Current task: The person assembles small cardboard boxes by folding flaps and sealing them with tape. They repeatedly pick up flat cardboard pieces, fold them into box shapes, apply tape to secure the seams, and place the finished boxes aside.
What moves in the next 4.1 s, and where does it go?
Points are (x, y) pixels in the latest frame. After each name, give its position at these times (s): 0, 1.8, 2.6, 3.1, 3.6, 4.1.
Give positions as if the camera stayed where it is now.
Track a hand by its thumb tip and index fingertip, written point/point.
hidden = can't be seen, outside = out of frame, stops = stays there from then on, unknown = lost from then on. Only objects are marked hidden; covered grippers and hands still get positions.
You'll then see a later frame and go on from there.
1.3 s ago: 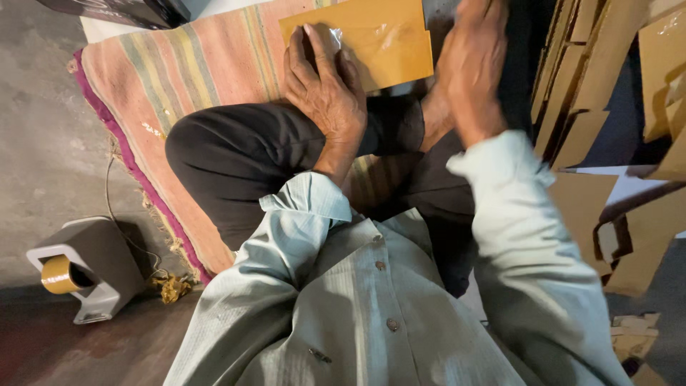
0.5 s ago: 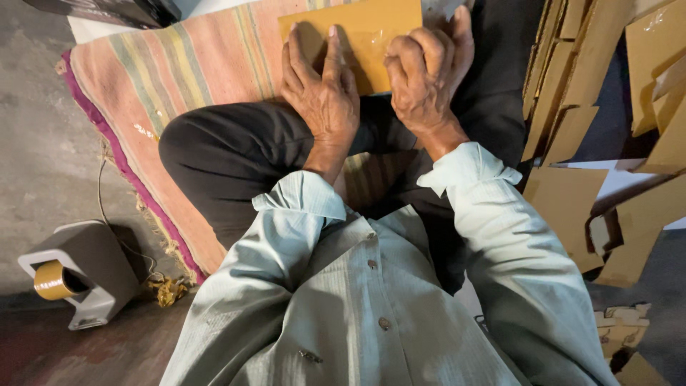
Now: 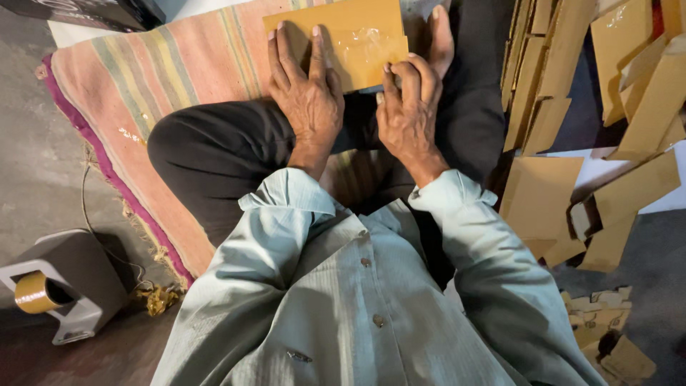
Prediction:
small brown cardboard box: (338, 47) (344, 49) (336, 59) (361, 24) outside (399, 40)
left hand: (325, 74)/(315, 31) (356, 5)/outside (268, 28)/(260, 46) (297, 20)/(284, 9) (313, 35)/(290, 7) (319, 60)/(312, 52)
right hand: (378, 94)/(385, 73) (393, 79)/(391, 27) (368, 46)/(408, 13) (428, 15)/outside (398, 18)/outside (474, 53)/(473, 16)

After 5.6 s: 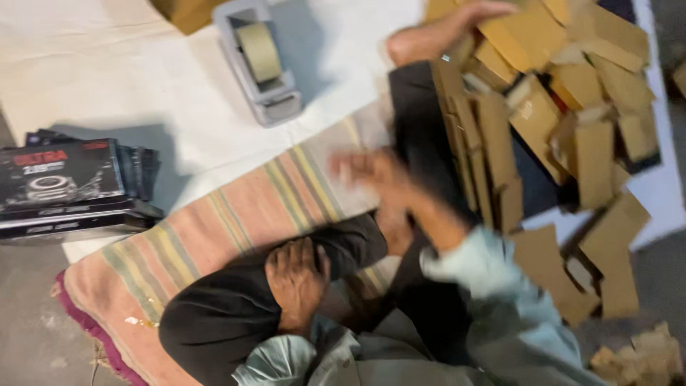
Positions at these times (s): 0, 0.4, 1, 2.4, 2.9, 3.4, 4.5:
small brown cardboard box: (499, 159) (499, 159) (488, 166) (333, 314) (364, 349) (350, 273) (313, 185)
left hand: (320, 248)/(307, 239) (323, 255)/(311, 249) (321, 262)/(309, 253) (309, 293)/(332, 274) outside/(343, 331) (257, 294)/(266, 270) (278, 207)/(252, 182)
right hand: (351, 174)/(339, 160) (501, 266)/(502, 261) (505, 209)/(517, 195) (376, 301)/(361, 260) (398, 280)/(387, 248) (433, 250)/(413, 203) (354, 175)/(350, 154)

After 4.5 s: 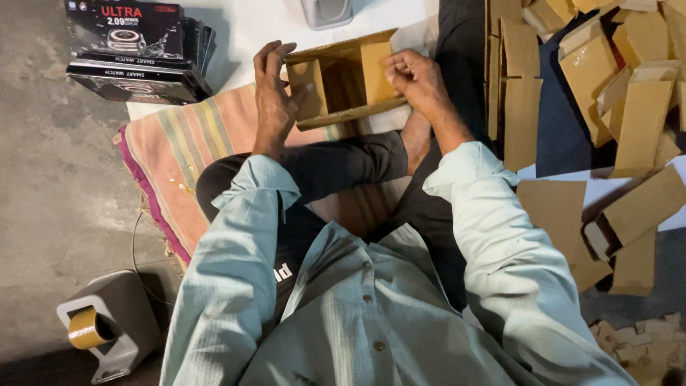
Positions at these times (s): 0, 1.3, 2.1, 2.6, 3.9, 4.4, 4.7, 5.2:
small brown cardboard box: (345, 79) (340, 100) (337, 106) (328, 108) (327, 116) stops
strip of clear tape: hidden hidden hidden hidden outside (322, 29) (318, 34) (321, 35)
left hand: (308, 86)/(289, 45) (331, 100)/(303, 61) (322, 74)/(305, 77) (303, 19)/(312, 21) (275, 15)/(322, 21) (279, 2)/(320, 18) (310, 5)/(319, 17) (325, 14)/(328, 25)
right hand: (389, 73)/(389, 51) (343, 119)/(374, 71) (334, 123)/(354, 71) (331, 123)/(347, 74) outside (331, 44)/(345, 36) (323, 45)/(327, 52) (326, 48)/(328, 53)

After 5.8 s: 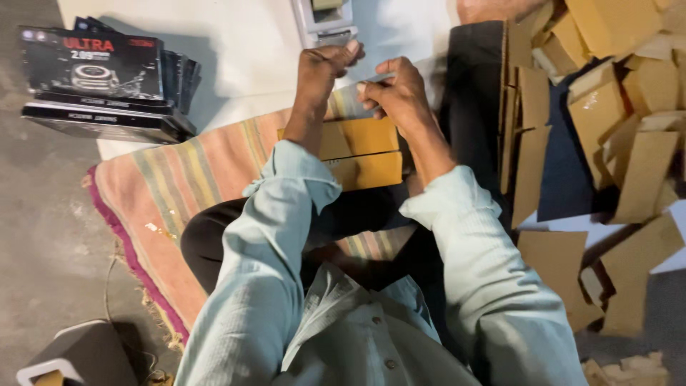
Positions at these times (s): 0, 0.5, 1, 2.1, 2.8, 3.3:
strip of clear tape: (357, 69) (370, 149) (356, 156) (358, 160) (355, 147) (357, 150)
left hand: (356, 46)/(358, 54) (360, 132)/(353, 119) (337, 159)/(329, 146) (340, 165)/(334, 149) (337, 158)/(326, 142) (335, 159)/(323, 143)
right hand: (363, 88)/(379, 70) (381, 154)/(382, 130) (373, 158)/(368, 121) (378, 161)/(378, 132) (372, 145)/(381, 144) (397, 148)/(407, 138)

